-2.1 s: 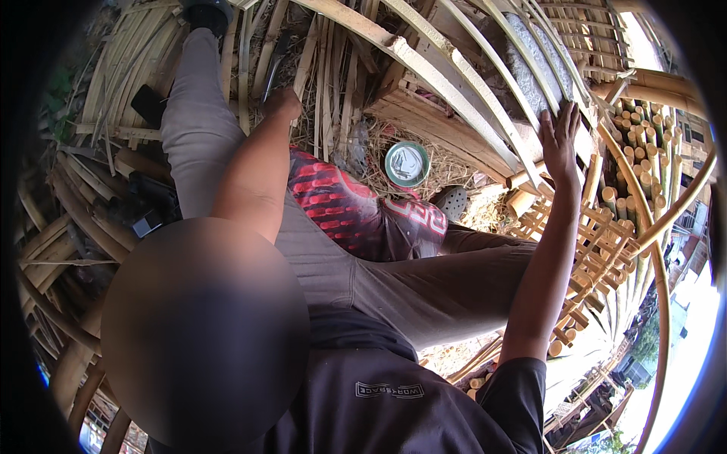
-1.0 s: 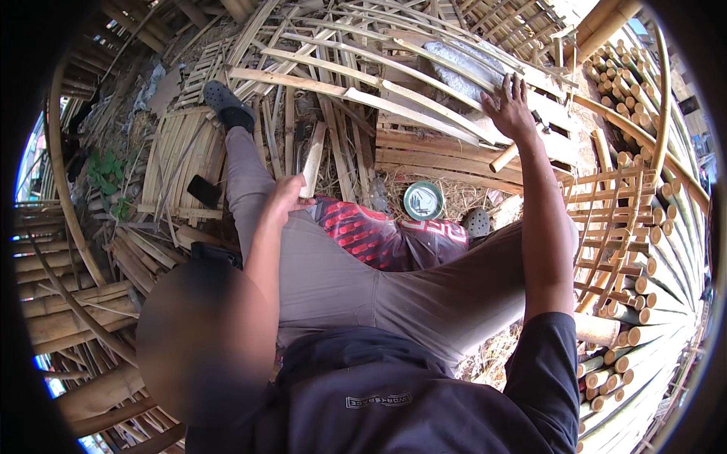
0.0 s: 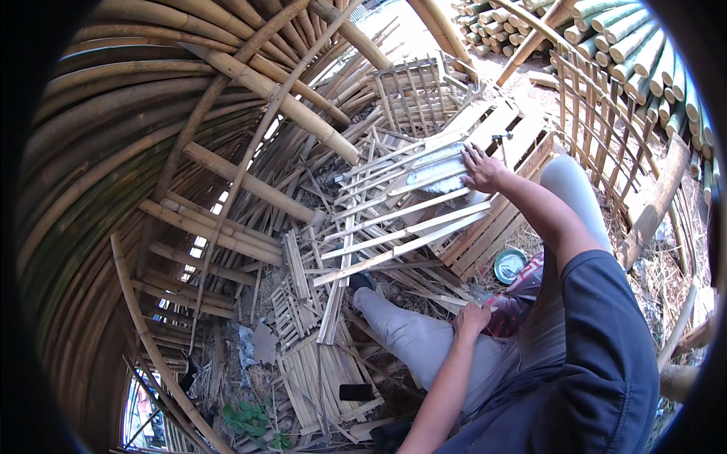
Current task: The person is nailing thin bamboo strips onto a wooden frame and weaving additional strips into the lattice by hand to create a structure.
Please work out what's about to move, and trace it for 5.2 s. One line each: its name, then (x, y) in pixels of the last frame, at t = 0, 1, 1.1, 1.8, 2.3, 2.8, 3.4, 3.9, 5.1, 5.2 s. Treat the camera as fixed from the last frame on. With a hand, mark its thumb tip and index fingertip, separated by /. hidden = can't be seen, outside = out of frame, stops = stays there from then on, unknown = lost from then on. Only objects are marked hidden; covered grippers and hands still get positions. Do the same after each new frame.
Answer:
wide flat bamboo strip: (448, 301) (427, 299) (426, 299) (429, 296) (417, 302) (425, 295) (430, 288) (432, 289) (424, 286) (426, 285)
left hand: (486, 303)/(474, 310) (434, 303)/(440, 306) (435, 307)/(441, 309) (433, 309)/(438, 303) (434, 307)/(437, 307) (438, 301)/(440, 307) (457, 296)/(438, 310) (452, 300)/(438, 310) (438, 297)/(442, 302) (438, 297)/(443, 301)

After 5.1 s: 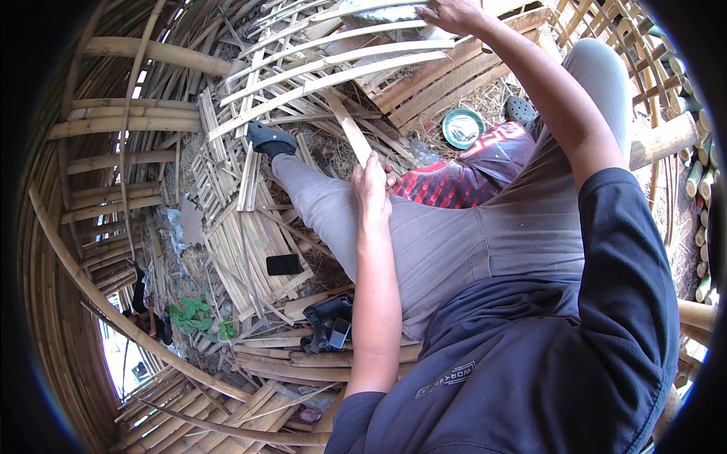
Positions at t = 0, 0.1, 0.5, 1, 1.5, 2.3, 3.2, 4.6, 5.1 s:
wide flat bamboo strip: (354, 136) (357, 135) (357, 135) (356, 133) (361, 130) (367, 88) (374, 65) (371, 49) (371, 49)
left hand: (372, 152)/(378, 158) (373, 151)/(379, 158) (375, 151)/(378, 157) (375, 152)/(383, 158) (376, 151)/(384, 158) (392, 133)/(397, 136) (422, 107)/(421, 111) (370, 104)/(398, 128) (385, 113)/(394, 122)

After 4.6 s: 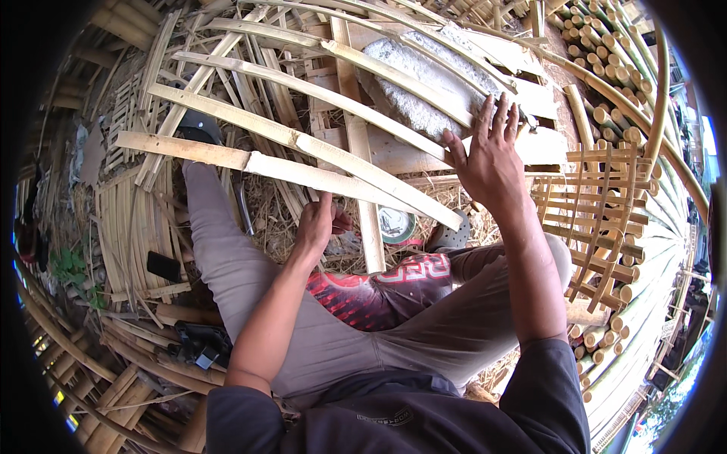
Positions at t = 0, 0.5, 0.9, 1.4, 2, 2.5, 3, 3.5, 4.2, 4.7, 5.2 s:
unfinished bamboo strip lattice: (309, 89) (309, 89) (309, 89) (309, 89) (309, 89) (309, 89) (312, 89) (321, 103) (303, 146) (298, 153) (301, 146)
left hand: (317, 183)/(332, 221) (328, 207)/(331, 219) (319, 231)/(312, 237) (269, 337)/(225, 334) (314, 318)/(267, 292) (211, 72)/(195, 70) (206, 71)/(190, 66) (181, 90)/(175, 112) (178, 186)/(176, 207) (200, 166)/(182, 173) (299, 57)/(278, 70)
right hand: (449, 133)/(486, 100) (449, 131)/(485, 99) (442, 130)/(485, 98) (426, 117)/(467, 87) (428, 118)/(468, 86) (431, 126)/(474, 96) (433, 125)/(474, 94) (443, 113)/(482, 83) (422, 122)/(455, 77) unknown

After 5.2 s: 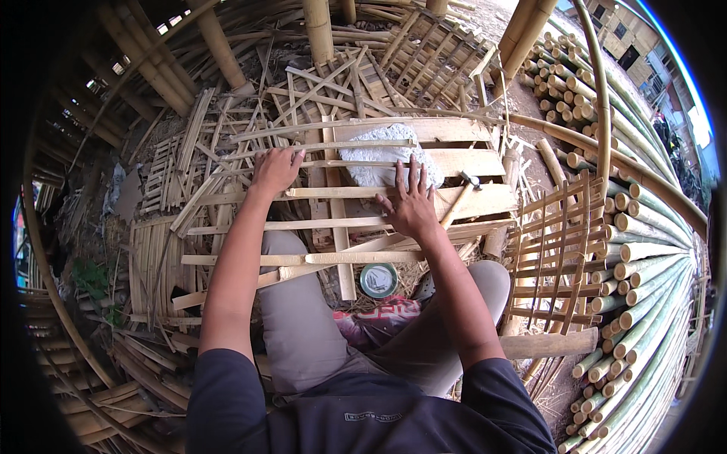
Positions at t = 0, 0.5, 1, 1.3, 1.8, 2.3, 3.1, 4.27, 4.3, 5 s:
wide flat bamboo strip: (337, 207) (337, 207) (337, 207) (337, 207) (335, 213) (334, 191) (399, 196) (375, 196) (375, 196) (388, 198)
unfinished bamboo strip lattice: (301, 210) (303, 211) (302, 210) (289, 217) (280, 217) (281, 212) (317, 212) (334, 197) (333, 198) (329, 202)
left hand: (302, 153)/(290, 161) (297, 154)/(286, 167) (276, 155)/(273, 166) (258, 160)/(257, 169) (246, 165)/(245, 175) (242, 166)/(242, 174) (289, 155)/(284, 161) (308, 147)/(299, 157) stops
right hand: (378, 197)/(402, 163) (379, 194)/(399, 157) (434, 160)/(442, 144) (402, 225)/(410, 232) (338, 280)/(342, 269) (339, 272)/(337, 262) (407, 271)/(408, 252) (417, 254)/(410, 226) (416, 258)/(408, 227) (382, 272)/(380, 253)

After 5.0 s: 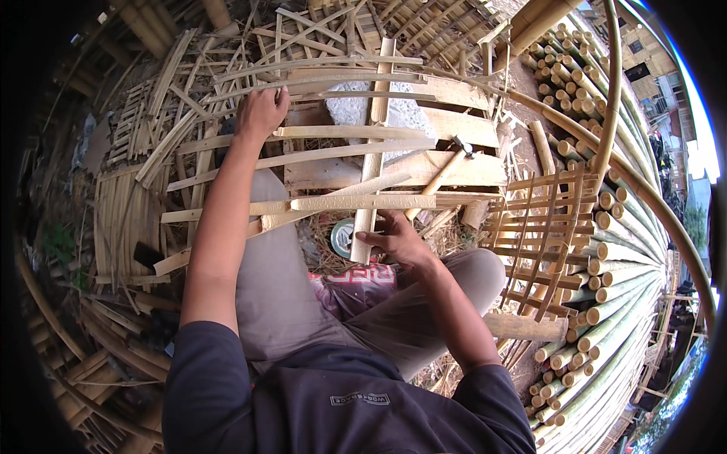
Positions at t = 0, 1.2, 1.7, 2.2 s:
unfinished bamboo strip lattice: (307, 151) (299, 162) stops
left hand: (286, 88)/(276, 99) (288, 88)/(277, 98) (259, 79)/(250, 82) (212, 99)/(188, 99)
right hand: (359, 235)/(359, 213) (411, 146)/(422, 142) (403, 158)/(422, 146) (405, 156)/(422, 146)

